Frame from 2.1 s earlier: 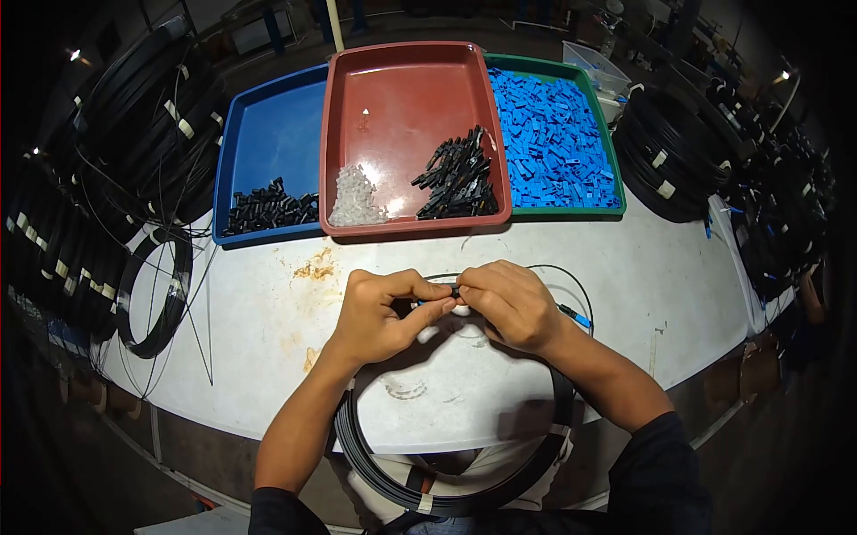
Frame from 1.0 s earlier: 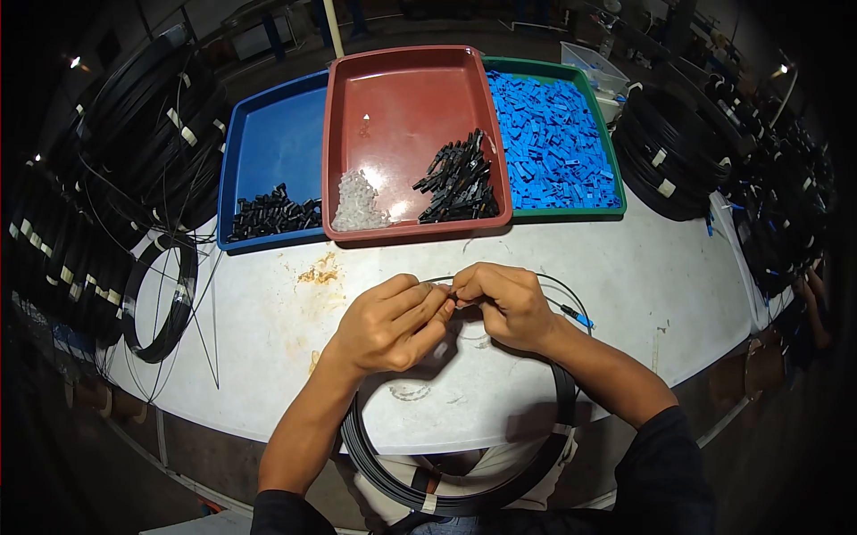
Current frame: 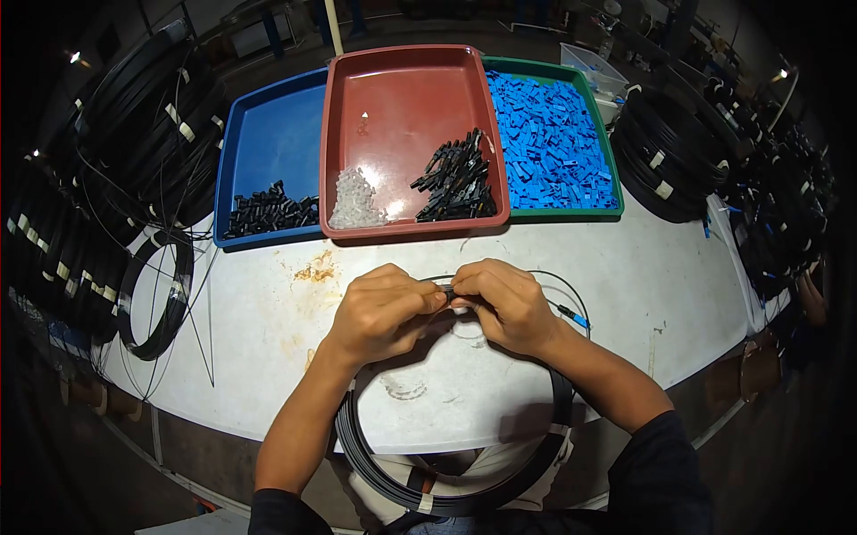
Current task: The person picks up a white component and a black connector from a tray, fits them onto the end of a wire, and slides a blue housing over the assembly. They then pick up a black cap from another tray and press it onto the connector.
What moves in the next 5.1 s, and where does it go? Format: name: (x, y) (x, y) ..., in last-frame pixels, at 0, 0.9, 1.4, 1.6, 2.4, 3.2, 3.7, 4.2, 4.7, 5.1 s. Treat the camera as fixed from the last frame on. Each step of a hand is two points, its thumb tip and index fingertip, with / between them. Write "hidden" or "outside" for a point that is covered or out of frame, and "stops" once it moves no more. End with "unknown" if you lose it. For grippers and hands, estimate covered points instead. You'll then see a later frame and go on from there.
black cable coil with blue connectors: (454, 405) (454, 404) (454, 404) (455, 404) (454, 404) (455, 400) (463, 411) (473, 453) (375, 380) (388, 388)
left hand: (440, 305)/(438, 300) (439, 300)/(428, 253) (437, 301)/(435, 285) (438, 299)/(441, 285) (440, 299)/(413, 216) (411, 392)/(410, 357) (489, 503)/(535, 491) outside/(271, 439) (286, 435)/(254, 385) (301, 424)/(279, 393)
right hand: (462, 296)/(466, 292) (459, 291)/(465, 277) (458, 296)/(463, 281) (460, 294)/(463, 282) (459, 290)/(466, 279) (488, 269)/(462, 252) (574, 199)/(558, 178) (588, 203)/(577, 188) (535, 259)/(540, 252) (559, 250)/(559, 238)

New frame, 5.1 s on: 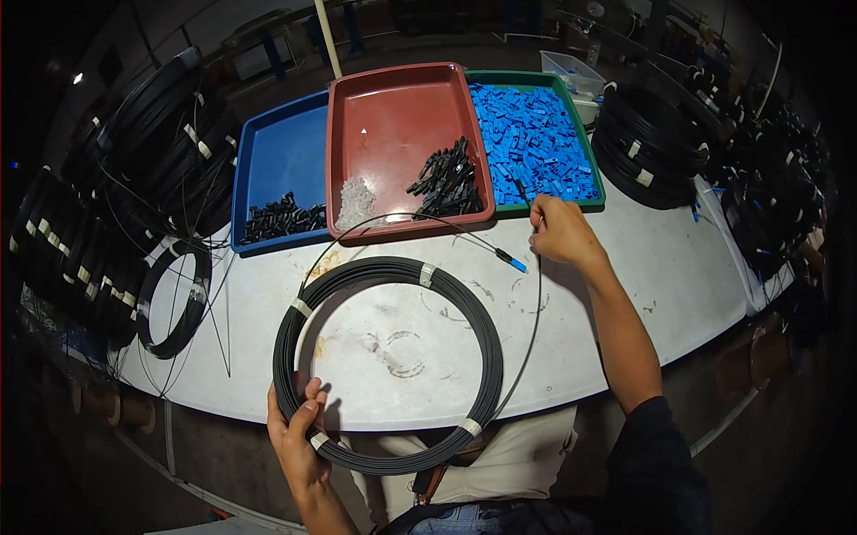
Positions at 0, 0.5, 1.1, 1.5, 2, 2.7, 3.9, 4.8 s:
black cable coil with blue connectors: (388, 365) (419, 358) (426, 356) (429, 352) (428, 355) (424, 356) (540, 294) (659, 116)
left hand: (310, 399)/(291, 374) (348, 412)/(308, 371) (380, 293)/(391, 244) (409, 253)/(422, 240) (404, 239)/(412, 229) (388, 270)/(398, 250) (443, 261)/(421, 221) (612, 87)/(607, 67)
right hand: (542, 238)/(541, 227) (510, 210)/(512, 191) (476, 247)/(472, 230) (477, 234)/(477, 224) (494, 252)/(483, 232) (518, 293)/(492, 275) (634, 294)/(627, 235) (698, 131)/(695, 110)

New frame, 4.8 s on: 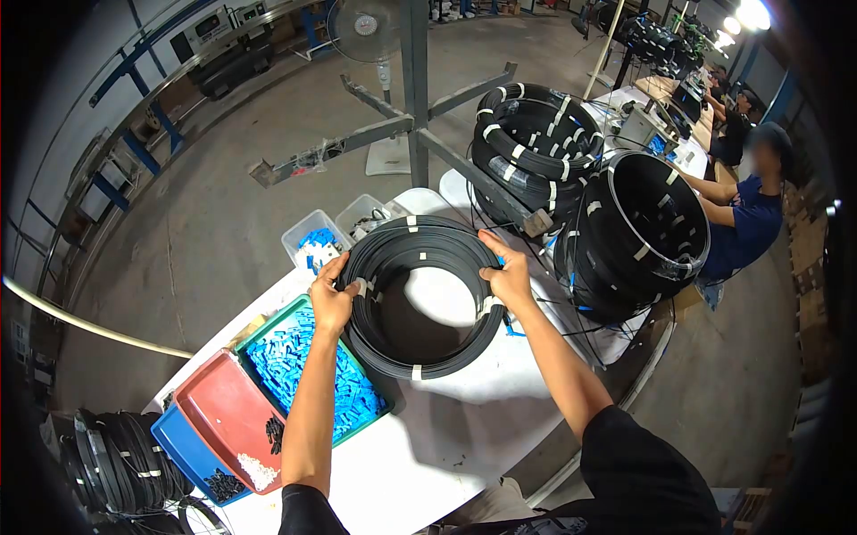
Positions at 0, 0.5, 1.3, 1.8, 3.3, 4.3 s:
black cable coil with bare ends: (206, 529) (206, 529) (206, 529) (206, 529) (212, 529) outside
left hand: (357, 286)/(346, 253) (356, 287)/(335, 254) (357, 296)/(342, 276) (346, 295)/(343, 281) outside outside
right hand: (483, 273)/(479, 233) (493, 271)/(514, 225) (483, 265)/(496, 262) (483, 280)/(492, 249) (213, 524)/(200, 501) outside

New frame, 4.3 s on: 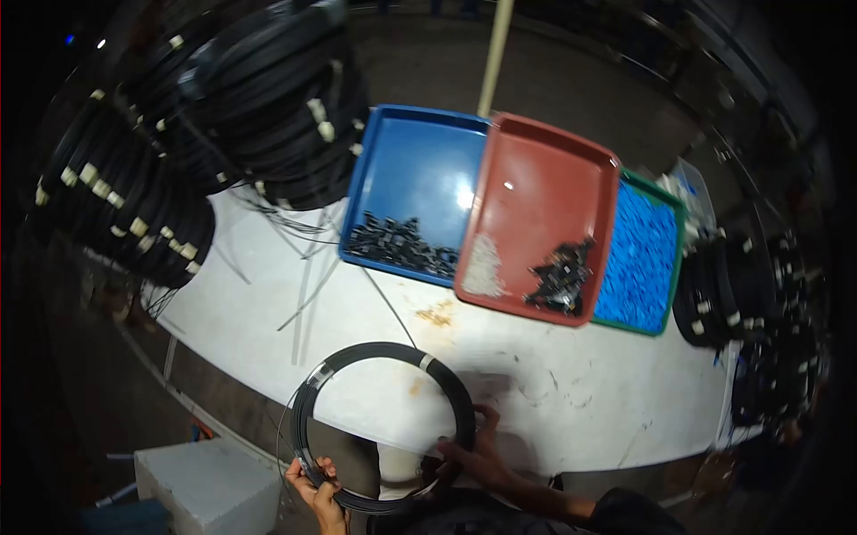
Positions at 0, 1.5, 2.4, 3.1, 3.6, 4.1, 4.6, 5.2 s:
black cable coil with bare ends: (383, 427) (504, 486) (485, 447) (485, 453) (484, 447) (488, 434) (477, 422) (464, 397)
left hand: (331, 484)/(299, 456) (419, 414)/(422, 392) (416, 396)/(421, 378) (419, 433)/(436, 397) (437, 395)/(473, 394) (441, 388)/(468, 399) (442, 389)/(455, 373) (368, 236)/(374, 227)
right hand: (436, 450)/(469, 410) (556, 468)/(559, 471) (450, 366)/(458, 357) (502, 356)/(509, 358) (492, 349)/(495, 345) (497, 335)/(500, 331) stops

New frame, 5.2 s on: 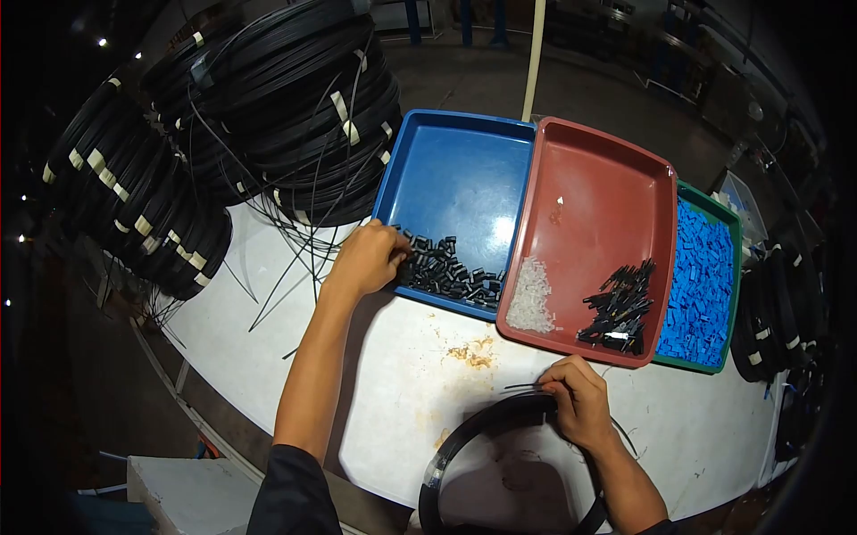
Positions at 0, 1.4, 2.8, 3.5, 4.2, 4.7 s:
black cable coil with bare ends: (517, 479) (521, 484) (536, 489) (535, 492) (535, 494) (528, 491)
small black cap: hidden (450, 254) (551, 374) (551, 372) (551, 371) (540, 361)
left hand: (395, 256)/(403, 246) (440, 251)/(441, 237) (546, 381)/(545, 368) (548, 382)/(545, 368) (543, 380)/(544, 367) (537, 369)/(537, 355)
right hand: (549, 381)/(547, 380) (558, 380)/(557, 379) (596, 387)/(599, 390) unknown

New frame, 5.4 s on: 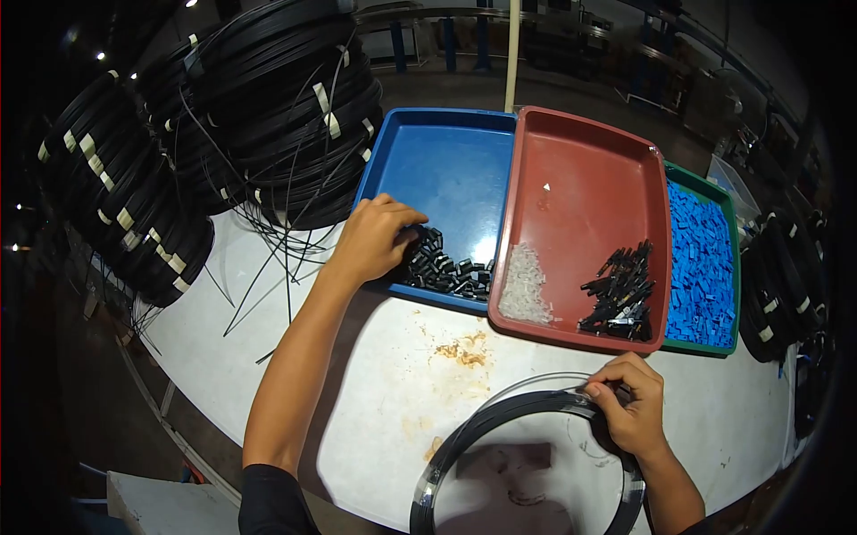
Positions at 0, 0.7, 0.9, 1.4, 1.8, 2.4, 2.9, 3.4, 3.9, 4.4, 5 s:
black cable coil with bare ends: (528, 488) (527, 486) (528, 487) (529, 487) (542, 508) (578, 510) stops
small black cap: hidden hidden hidden (407, 228) (548, 327) (585, 353) (595, 373) (593, 374) (590, 377) (600, 389) (607, 394)
left hand: (412, 236)/(422, 219) (371, 218)/(392, 208) (395, 228)/(411, 217) (400, 233)/(405, 224) (549, 339)/(543, 323) (582, 364)/(585, 339) (587, 381)/(593, 350) (587, 381)/(591, 355) (582, 385)/(587, 362) (592, 394)/(596, 376) (591, 396)/(598, 388)
right hand: (589, 386)/(594, 384) (585, 389)/(590, 385) (584, 389)/(589, 384) (590, 386)/(594, 381) (616, 375)/(614, 374) (640, 374)/(640, 373) (629, 381)/(633, 381) (629, 380)/(631, 380) (630, 384)/(633, 383) (622, 391)/(625, 390) (612, 402)/(616, 387)

